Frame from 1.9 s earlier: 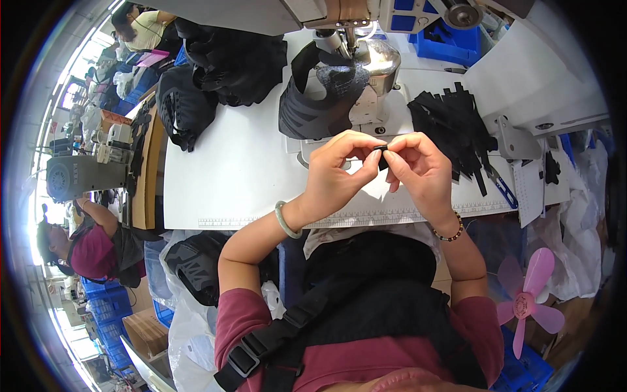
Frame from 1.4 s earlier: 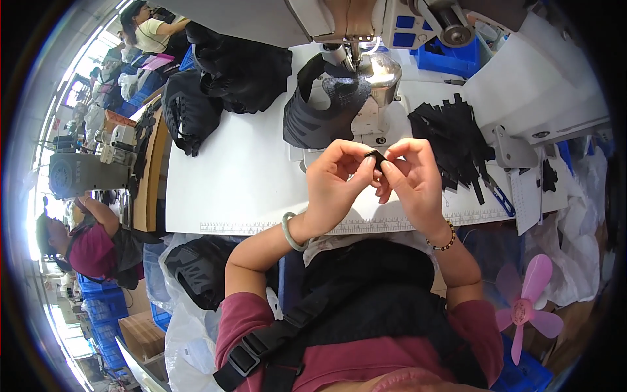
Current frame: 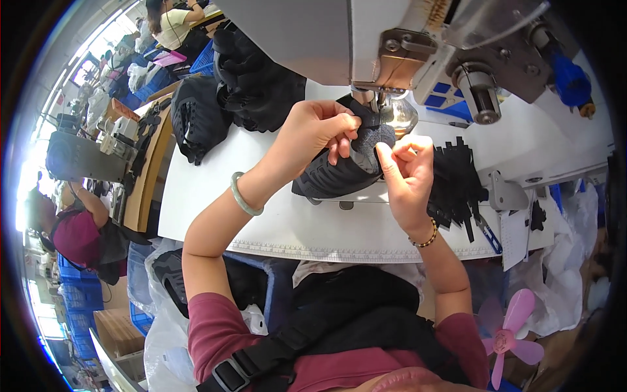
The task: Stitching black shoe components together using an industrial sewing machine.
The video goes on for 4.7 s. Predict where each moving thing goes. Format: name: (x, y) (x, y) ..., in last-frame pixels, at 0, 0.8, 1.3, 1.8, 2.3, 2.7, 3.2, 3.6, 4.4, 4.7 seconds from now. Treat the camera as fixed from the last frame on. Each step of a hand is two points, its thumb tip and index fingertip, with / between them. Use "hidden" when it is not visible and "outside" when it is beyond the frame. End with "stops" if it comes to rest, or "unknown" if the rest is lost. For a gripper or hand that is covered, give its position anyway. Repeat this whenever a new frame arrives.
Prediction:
black shoe upper: (343, 165) (344, 151) (345, 152) (343, 156) (348, 155) (337, 158) (277, 197) (278, 199) (259, 217) (240, 194)
black webbing strip: (366, 121) (366, 122) (373, 124) (370, 123) (373, 115) (363, 115) (301, 164) (312, 200) (308, 215) (277, 219)
left hand: (356, 117)/(353, 126) (358, 122)/(353, 130) (366, 122)/(359, 125) (361, 115)/(365, 118) (362, 103)/(357, 108) (356, 112)/(362, 106) (283, 184)/(294, 143) (289, 183)/(297, 148) (269, 217)/(260, 203) (266, 219)/(278, 227)
right hand: (381, 150)/(396, 149) (379, 154)/(381, 132) (378, 155)/(382, 131) (378, 152)/(384, 128) (381, 143)/(400, 139) (361, 161)/(380, 162) (312, 194)/(303, 145) (333, 211)/(316, 210) (312, 228)/(303, 215) (291, 217)/(279, 208)

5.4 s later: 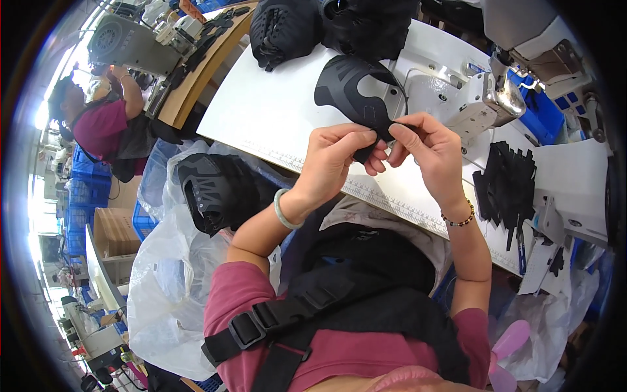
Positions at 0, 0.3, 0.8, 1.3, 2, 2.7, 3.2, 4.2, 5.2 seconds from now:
black shoe upper: (359, 96) (356, 105) (279, 60) (300, 23) stops
black webbing strip: (394, 129) (394, 149) (275, 121) hidden hidden hidden hidden hidden hidden
black shoe upper: hidden hidden outside outside outside (442, 107) (466, 106) (463, 101) (465, 95)
left hand: (366, 136)/(380, 146) (326, 119)/(367, 145) (250, 51)/(253, 39) (244, 6)/(235, 6) outside (447, 83)/(434, 81) (477, 70)/(478, 76) (465, 59)/(462, 60) (464, 184)/(460, 191)
right hand: (395, 132)/(390, 131) (392, 148)/(386, 140) (360, 181)/(353, 142) (367, 168)/(358, 149) (391, 157)/(387, 137) (456, 144)/(452, 151) (479, 128)/(477, 134) (488, 141)/(487, 139) (479, 206)/(483, 193)

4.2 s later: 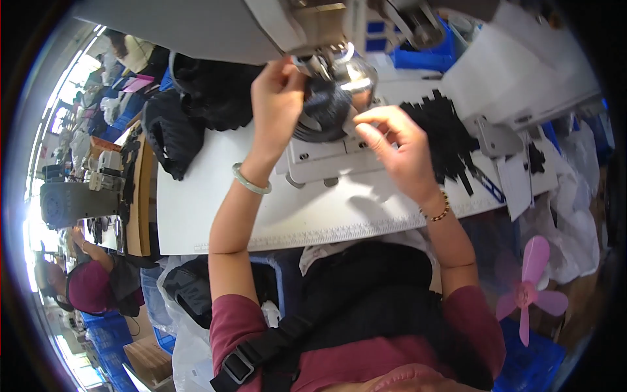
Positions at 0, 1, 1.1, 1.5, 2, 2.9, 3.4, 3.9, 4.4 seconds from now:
black shoe upper: (323, 110) (311, 112) (311, 112) (311, 112) (311, 112) (311, 112) (311, 112) (311, 112) (328, 126)
black webbing strip: hidden (387, 177) (386, 169) (383, 173) (367, 155) (355, 156) (355, 149) (321, 84) (333, 96)
left hand: (301, 71)/(301, 73) (375, 179)/(381, 185) (365, 179)/(364, 177) (350, 176)/(361, 160) (358, 158)/(365, 137) (349, 151)/(349, 146) (341, 148)/(338, 148) (302, 87)/(305, 90) (315, 99)/(317, 107)
right hand: (369, 128)/(369, 125) (407, 186)/(399, 174) (424, 171)/(414, 153) (386, 176)/(384, 172) (372, 159)/(373, 148) (359, 156)/(367, 142) (360, 163)/(360, 141) (348, 115)/(361, 118) (348, 121)/(363, 117)

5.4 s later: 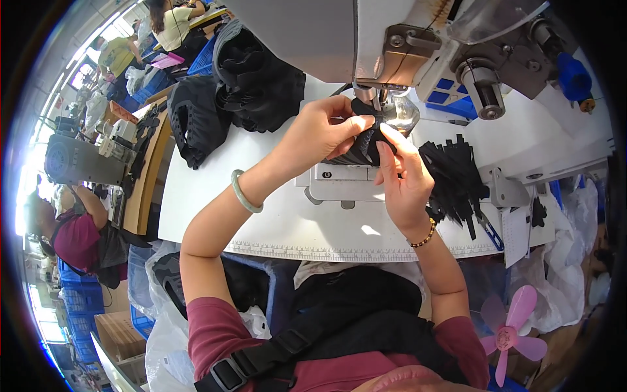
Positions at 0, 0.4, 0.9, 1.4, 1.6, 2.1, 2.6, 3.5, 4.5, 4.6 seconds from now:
black shoe upper: (361, 145) (358, 141) (362, 147) (346, 154) (346, 155) (293, 206) (264, 181) (281, 193) (203, 124) (200, 116)
black webbing strip: (375, 122) (375, 118) (378, 119) hidden hidden hidden (281, 155) hidden (204, 170) hidden
left hand: (368, 120)/(353, 130) (370, 112)/(361, 124) (368, 112)/(371, 117) (376, 98)/(366, 107) (376, 95)/(367, 107) (308, 202)/(310, 188) (270, 168)/(281, 124) (275, 181)/(276, 156) (171, 132)/(176, 132) (170, 119)/(174, 119)
right hand: (378, 152)/(382, 129) (378, 149)/(383, 126) (385, 144)/(390, 123) (393, 139)/(408, 142) (393, 134)/(408, 137) (331, 201)/(343, 171) (296, 172)/(298, 150) (312, 216)/(311, 180) (204, 187)/(205, 180) (205, 178)/(206, 170)

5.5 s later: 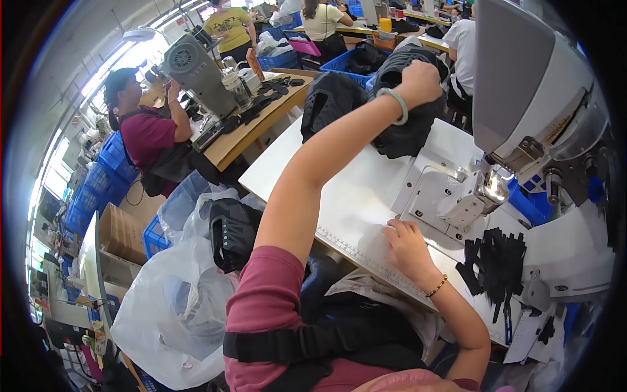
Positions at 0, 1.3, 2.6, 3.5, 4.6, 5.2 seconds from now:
black shoe upper: (407, 71) (456, 199) (463, 205) (462, 187) stops
black webbing strip: hidden hidden hidden (469, 254) (487, 261) (473, 239)
left hand: (432, 90)/(424, 81) (474, 167)/(471, 171) (474, 183)/(477, 160) (305, 339)/(343, 353) (401, 289)/(404, 293) (464, 232)/(479, 222)
right hand: (389, 243)/(386, 230) (477, 203)/(470, 209) (503, 229)/(500, 229) (467, 270)/(472, 269) (486, 259)/(487, 258) (474, 236)/(476, 233)

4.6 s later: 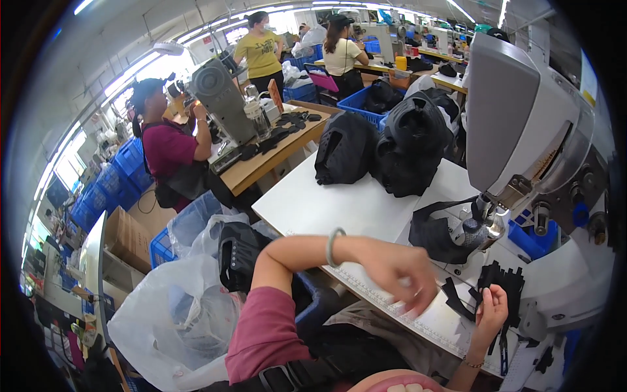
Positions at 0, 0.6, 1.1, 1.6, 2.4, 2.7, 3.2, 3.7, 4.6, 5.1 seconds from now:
black webbing strip: (484, 292) (469, 270) (465, 253) (461, 260) (458, 261) (456, 260) (460, 268) (474, 209) (470, 216) (473, 218)
left hand: (396, 309)/(399, 313) (461, 263)/(475, 253) (462, 247)/(467, 239) (457, 258)/(464, 249) (457, 258)/(459, 254) (454, 253)/(454, 251) (453, 263)/(452, 262) (465, 203)/(463, 210) (467, 213)/(462, 217) (469, 215)/(464, 219)
right hand: (483, 290)/(484, 289) (470, 268)/(472, 265) (469, 255)/(470, 251) (464, 261)/(469, 257) (463, 262)/(468, 254) (459, 268)/(464, 256) (455, 277)/(464, 263) (474, 231)/(476, 239) (465, 240)/(477, 226) (463, 241)/(475, 226)

